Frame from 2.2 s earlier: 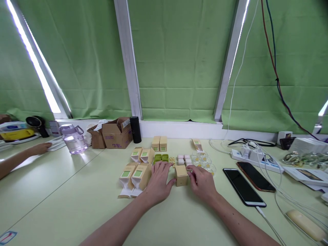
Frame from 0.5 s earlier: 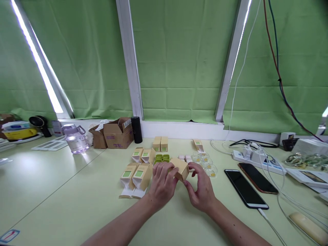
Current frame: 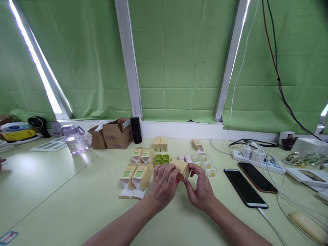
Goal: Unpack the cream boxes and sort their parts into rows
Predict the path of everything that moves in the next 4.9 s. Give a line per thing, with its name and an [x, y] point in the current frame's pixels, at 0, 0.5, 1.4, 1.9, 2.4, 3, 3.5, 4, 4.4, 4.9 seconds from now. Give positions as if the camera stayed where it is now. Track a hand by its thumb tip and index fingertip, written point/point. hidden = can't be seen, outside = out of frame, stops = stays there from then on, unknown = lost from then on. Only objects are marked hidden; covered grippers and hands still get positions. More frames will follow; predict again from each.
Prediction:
tan cream carton with green label: [180, 169] [180, 171] [181, 170] [179, 169] [178, 170] [178, 170] [179, 169] [179, 168] [179, 168] [170, 162]
green jar cap: hidden hidden [179, 172] [178, 171] [178, 171] [180, 171] [183, 171] [190, 170] [183, 188] [189, 183]
clear outer jar shell: hidden hidden hidden hidden hidden hidden hidden [185, 167] [181, 196] [184, 177]
left hand: [175, 177]/[180, 171] [174, 178]/[178, 166] [174, 180]/[180, 164] [174, 179]/[177, 163] [173, 179]/[176, 163] [176, 179]/[179, 164] [176, 179]/[180, 165] [174, 176]/[178, 162] [175, 177]/[183, 166] [164, 168]/[170, 156]
right hand: [187, 179]/[190, 166] [192, 175]/[191, 165] [197, 175]/[188, 166] [191, 174]/[185, 167] [189, 178]/[183, 169] [187, 175]/[183, 172] [187, 170]/[188, 174] [195, 165]/[194, 169] [180, 178]/[186, 181] [192, 178]/[191, 181]

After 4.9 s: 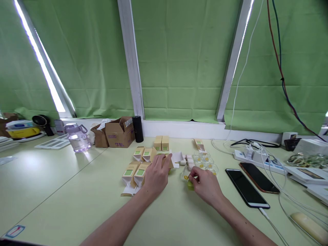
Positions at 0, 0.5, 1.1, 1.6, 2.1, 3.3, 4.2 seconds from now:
tan cream carton with green label: [171, 161] [170, 158] [171, 161] [172, 158] [175, 163] [184, 162] [184, 163]
green jar cap: [191, 182] [191, 177] [187, 173] [186, 176] stops
clear outer jar shell: [185, 176] [184, 180] [185, 181] stops
left hand: [166, 167]/[172, 155] [168, 166]/[166, 151] [166, 159]/[165, 154] [165, 159]/[167, 157] [169, 162]/[172, 159] [181, 174]/[179, 161] [181, 174]/[178, 161]
right hand: [193, 177]/[192, 180] [191, 172]/[190, 174] [189, 168]/[187, 170] [188, 171]/[185, 170] [186, 169]/[185, 164] [188, 166]/[186, 164] [185, 169]/[185, 165]

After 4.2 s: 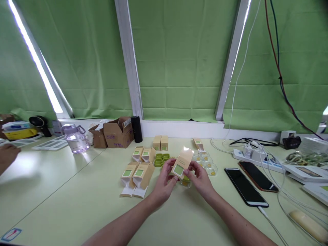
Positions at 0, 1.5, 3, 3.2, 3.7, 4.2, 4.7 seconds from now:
tan cream carton with green label: [182, 163] [185, 161] [186, 165] [186, 166] [186, 169] [179, 164] [175, 165]
left hand: [180, 174]/[177, 161] [176, 172]/[176, 162] [177, 170]/[175, 161] [176, 170]/[176, 161] [181, 174]/[180, 164] [178, 169]/[175, 166] [165, 168]/[168, 169]
right hand: [184, 169]/[184, 165] [189, 164]/[186, 164] [188, 164]/[188, 161] [187, 165]/[188, 162] [187, 166]/[188, 162] [187, 168]/[188, 164] [187, 172]/[188, 166]

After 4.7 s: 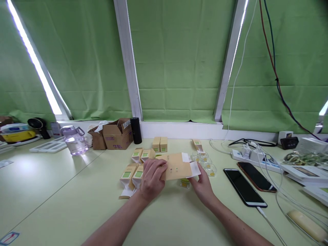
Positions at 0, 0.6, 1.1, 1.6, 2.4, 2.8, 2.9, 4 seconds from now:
tan cream carton with green label: [174, 166] [174, 168] [169, 148] [171, 152] [179, 137] [187, 143] stops
left hand: [164, 169]/[168, 170] [160, 170]/[167, 173] [167, 157]/[164, 157] [174, 159]/[168, 159] [169, 156]/[165, 155] [173, 160]/[169, 159] [174, 161]/[170, 159] [177, 165]/[174, 164]
right hand: [186, 173]/[187, 167] [186, 176]/[186, 167] [186, 173]/[186, 169] [182, 173]/[177, 166] [187, 142]/[184, 144] [191, 147]/[190, 150] [192, 147]/[191, 149] [183, 147]/[185, 147]

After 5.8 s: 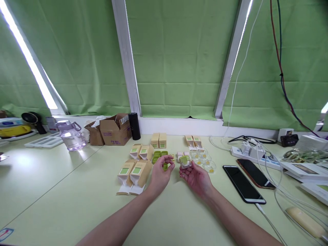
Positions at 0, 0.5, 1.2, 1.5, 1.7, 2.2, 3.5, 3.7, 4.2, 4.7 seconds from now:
green jar cap: [183, 160] [182, 162] [181, 165] [179, 164] [179, 166] [179, 167] [165, 158] [165, 157] [167, 158] [168, 160]
clear outer jar shell: [186, 165] [184, 167] [185, 167] [184, 166] [183, 170] [183, 171] [190, 155] [196, 158] [200, 165] [200, 165]
white inner cream pot: [186, 164] [185, 165] [184, 166] [183, 165] hidden hidden [170, 158] [171, 157] [172, 158] [173, 160]
left hand: [174, 164]/[172, 160] [172, 161]/[171, 159] [174, 164]/[175, 161] [173, 163]/[174, 164] [173, 163]/[173, 165] [173, 165]/[173, 167] [164, 155]/[162, 158] [164, 155]/[162, 159] [165, 156]/[163, 159] [167, 157]/[164, 160]
right hand: [191, 160]/[185, 164] [184, 167]/[185, 160] [181, 172]/[184, 161] [180, 171]/[184, 160] [179, 175]/[182, 161] [180, 177]/[181, 160] [196, 160]/[193, 161] [201, 158]/[199, 159] [211, 168]/[205, 170] [209, 169]/[204, 168]

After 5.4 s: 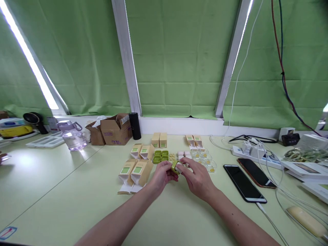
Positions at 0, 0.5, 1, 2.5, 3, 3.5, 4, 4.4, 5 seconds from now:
green jar cap: [175, 166] [182, 162] [185, 160] [180, 164] [178, 165] [177, 166] [178, 165] [179, 164] [174, 160]
white inner cream pot: [178, 166] [186, 162] hidden [183, 167] [183, 167] [181, 166] [183, 166] [185, 163] [192, 158]
left hand: [175, 166]/[172, 168] [170, 157]/[169, 166] [169, 157]/[169, 164] [179, 166]/[181, 162] [179, 168]/[182, 161] [177, 167]/[182, 163] [180, 171]/[182, 159] [184, 169]/[182, 161] [176, 162]/[173, 154]
right hand: [186, 171]/[175, 167] [186, 164]/[185, 159] [189, 160]/[187, 162] [183, 170]/[181, 160] [184, 171]/[179, 162] [183, 170]/[178, 161] [186, 169]/[182, 160] [185, 165]/[183, 162] [196, 156]/[191, 157]

